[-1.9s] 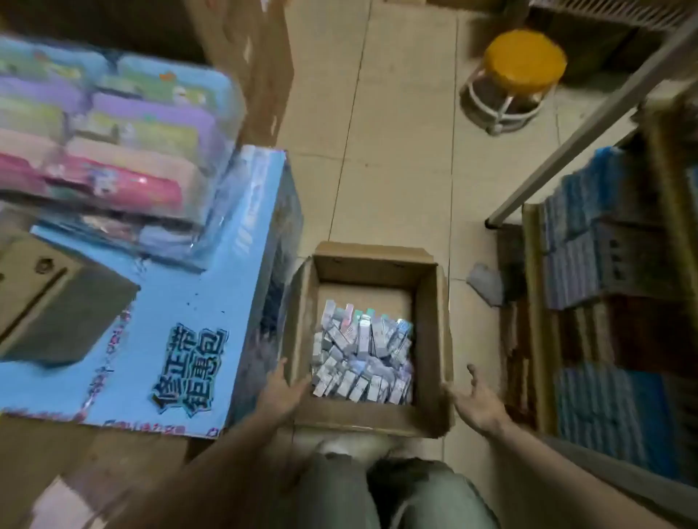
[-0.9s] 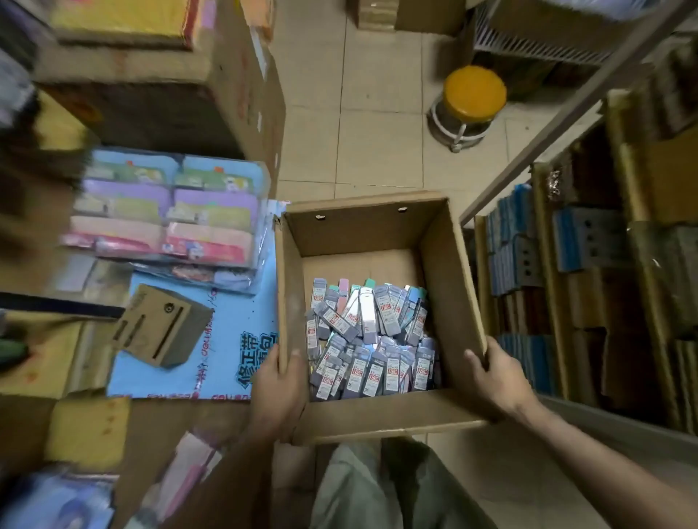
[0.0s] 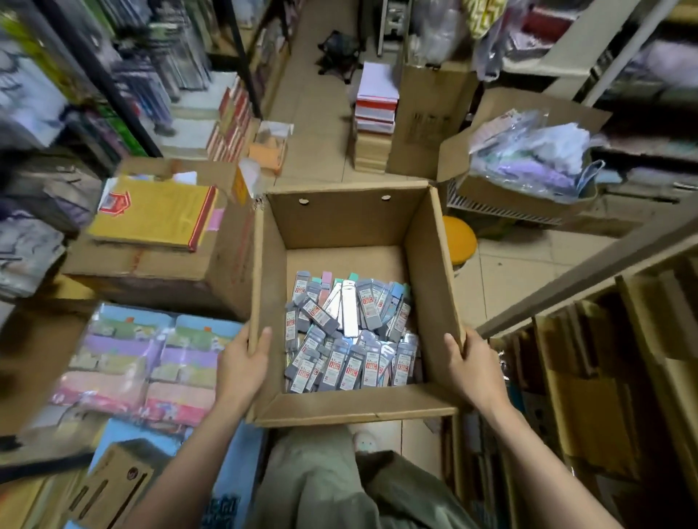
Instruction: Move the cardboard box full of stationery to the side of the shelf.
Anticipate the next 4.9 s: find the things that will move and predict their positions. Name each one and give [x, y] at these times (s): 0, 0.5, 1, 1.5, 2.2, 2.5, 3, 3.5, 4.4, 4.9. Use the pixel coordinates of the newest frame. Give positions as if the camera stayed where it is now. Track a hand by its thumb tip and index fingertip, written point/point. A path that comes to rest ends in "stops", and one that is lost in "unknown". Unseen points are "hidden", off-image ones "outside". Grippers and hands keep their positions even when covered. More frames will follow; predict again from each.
open brown cardboard box: [351, 305] [349, 161] [343, 54] outside outside outside outside outside outside outside
left hand: [267, 327]/[269, 323] [283, 166]/[284, 172] [292, 55]/[295, 65] outside/[267, 7] outside outside outside outside outside outside
right hand: [448, 336]/[451, 331] [417, 182]/[419, 185] [397, 67]/[399, 73] outside/[360, 7] outside outside outside outside outside outside

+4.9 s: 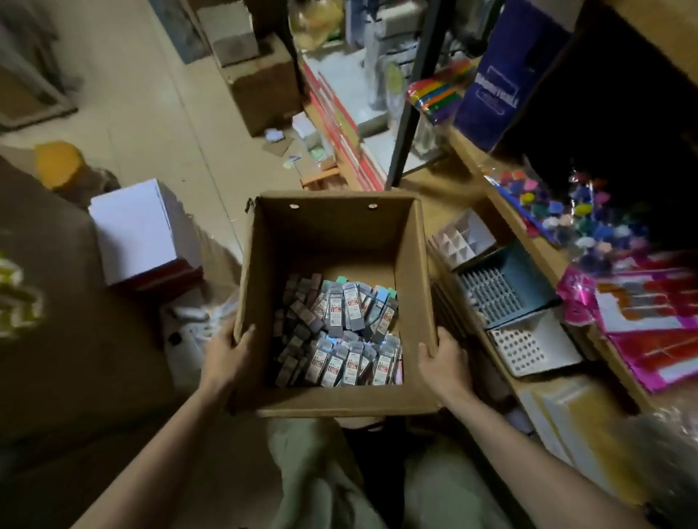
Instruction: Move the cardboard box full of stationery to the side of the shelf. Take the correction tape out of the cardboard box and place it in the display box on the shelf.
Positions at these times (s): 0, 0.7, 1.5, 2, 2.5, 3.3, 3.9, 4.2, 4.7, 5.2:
open brown cardboard box: [334, 305] [346, 325] [363, 346] [371, 356] stops
dark labelled refill cases: hidden hidden hidden hidden hidden [357, 352] [366, 346] [363, 345] [363, 350] [369, 335]
left hand: [254, 325]/[257, 317] [298, 343]/[298, 338] [321, 357]/[321, 354] [330, 362]/[324, 356] [363, 366]/[355, 358] [356, 345]/[357, 339] [369, 345]/[366, 333] [364, 345]/[357, 331] [365, 351]/[363, 345] [372, 334]/[370, 322]
right hand: [421, 340]/[428, 328] [397, 343]/[399, 339] [405, 357]/[406, 353] [411, 360]/[415, 355] [377, 366]/[382, 358] [383, 353]/[384, 350] [385, 338]/[385, 331] [383, 340]/[390, 322] [378, 340]/[381, 328] [390, 326]/[391, 319]

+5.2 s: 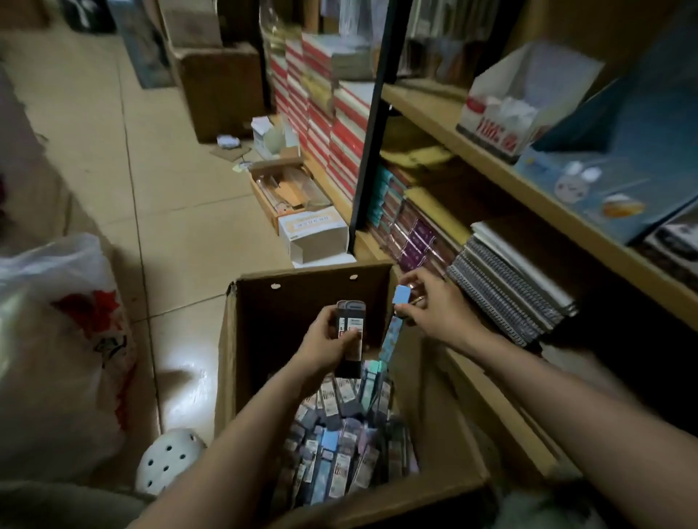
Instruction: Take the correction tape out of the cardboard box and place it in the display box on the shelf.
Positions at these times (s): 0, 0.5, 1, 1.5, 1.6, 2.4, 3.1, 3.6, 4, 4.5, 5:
dark labelled refill cases: [349, 336] [465, 232] [503, 164] [495, 181] [495, 182] [500, 172] [510, 138] [579, 23] [542, 49] [521, 76] [519, 81]
slim case with blue cap: [394, 325] [568, 228] outside [643, 70] [641, 72] [639, 61] stops
white and red display box: [523, 104] [523, 104] [523, 104] [523, 104] [523, 104] [523, 104] [523, 104] [523, 104] [522, 106] [516, 120] [515, 119]
left hand: [356, 330]/[351, 310] [487, 223]/[487, 207] [518, 145]/[528, 125] [506, 161]/[518, 147] [504, 160]/[515, 148] [510, 154]/[517, 134] [509, 136]/[533, 91] [480, 111]/[444, 69] [547, 119]/[482, 48] [537, 128]/[480, 63] [535, 132]/[481, 65]
right hand: [394, 306]/[397, 285] [554, 201]/[575, 177] outside [643, 73]/[659, 49] [638, 78]/[656, 53] [596, 113]/[661, 55] [525, 103]/[532, 92] outside [551, 20]/[554, 13] [520, 60]/[532, 46] [525, 61]/[541, 48]

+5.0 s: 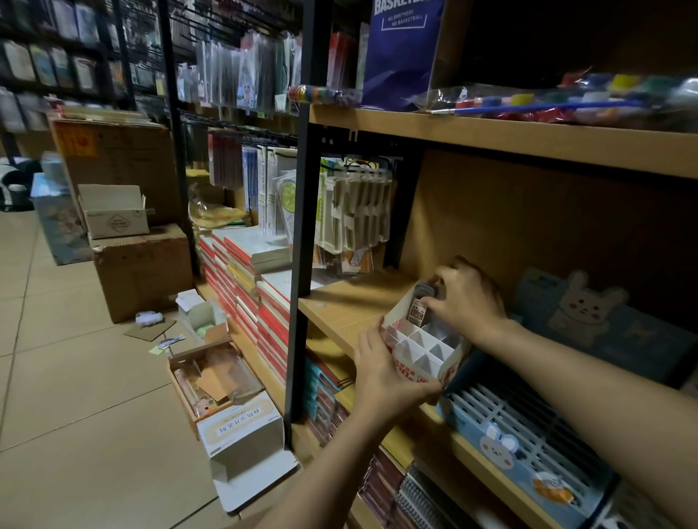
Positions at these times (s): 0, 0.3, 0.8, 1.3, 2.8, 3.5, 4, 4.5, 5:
left hand: [446, 382]/[382, 308] [444, 382]/[381, 310] [387, 476]/[372, 439] outside outside outside outside outside outside
right hand: [420, 297]/[430, 285] [424, 294]/[425, 283] [389, 422]/[377, 401] outside outside outside outside outside outside

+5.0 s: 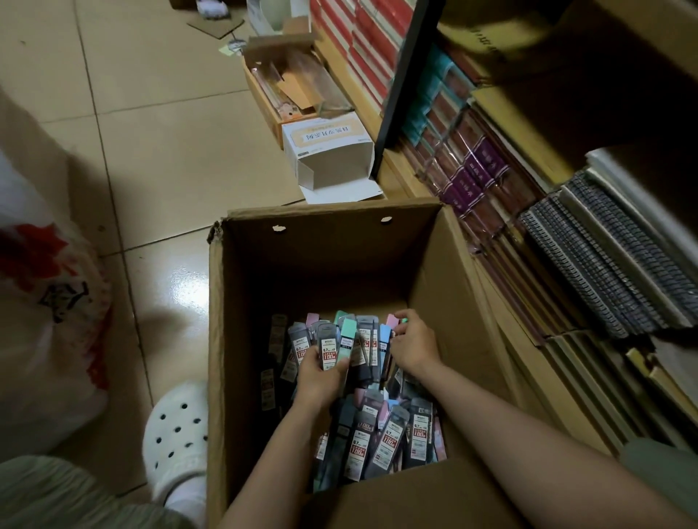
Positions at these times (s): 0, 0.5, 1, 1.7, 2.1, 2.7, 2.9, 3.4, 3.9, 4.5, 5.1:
dark labelled refill case: [328, 349] [335, 355] [370, 292] outside outside outside outside outside outside outside outside
slim case with green cap: [346, 344] [352, 349] [392, 289] outside outside outside outside outside outside outside outside
slim case with blue cap: [383, 349] [384, 352] [432, 295] hidden hidden outside outside outside stops
left hand: [345, 356]/[337, 347] [348, 361]/[344, 353] [388, 308]/[381, 295] outside outside outside outside outside outside outside outside
right hand: [394, 344]/[393, 318] [384, 348]/[389, 330] [437, 275]/[449, 249] unknown

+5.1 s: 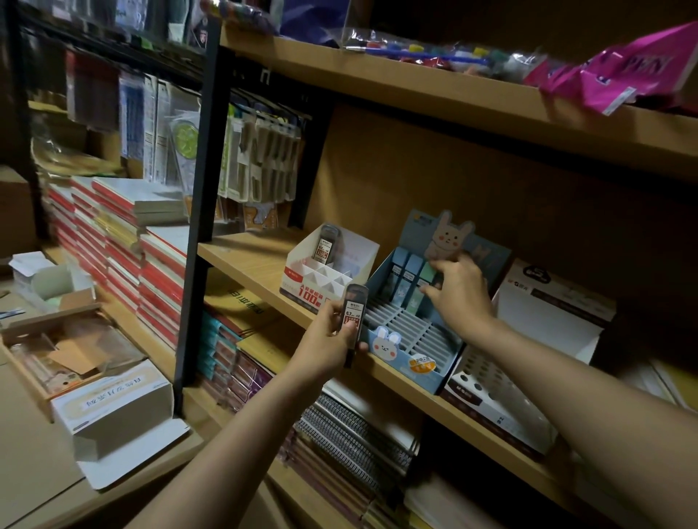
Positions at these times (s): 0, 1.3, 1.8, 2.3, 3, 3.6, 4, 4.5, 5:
dark labelled refill case: [352, 319] [331, 237] [324, 247] hidden hidden hidden hidden hidden hidden
slim case with blue cap: hidden hidden hidden hidden outside outside outside outside [266, 443]
pair of dark labelled refill cases: hidden hidden hidden hidden outside outside outside outside [307, 481]
left hand: [352, 319]/[358, 309] [352, 299]/[288, 244] [347, 301]/[286, 250] [235, 474]/[232, 485] outside outside outside outside [272, 455]/[281, 446]
right hand: [421, 287]/[432, 261] [335, 220]/[339, 208] [338, 230]/[338, 213] [281, 442]/[278, 441] outside outside outside outside [324, 447]/[311, 425]

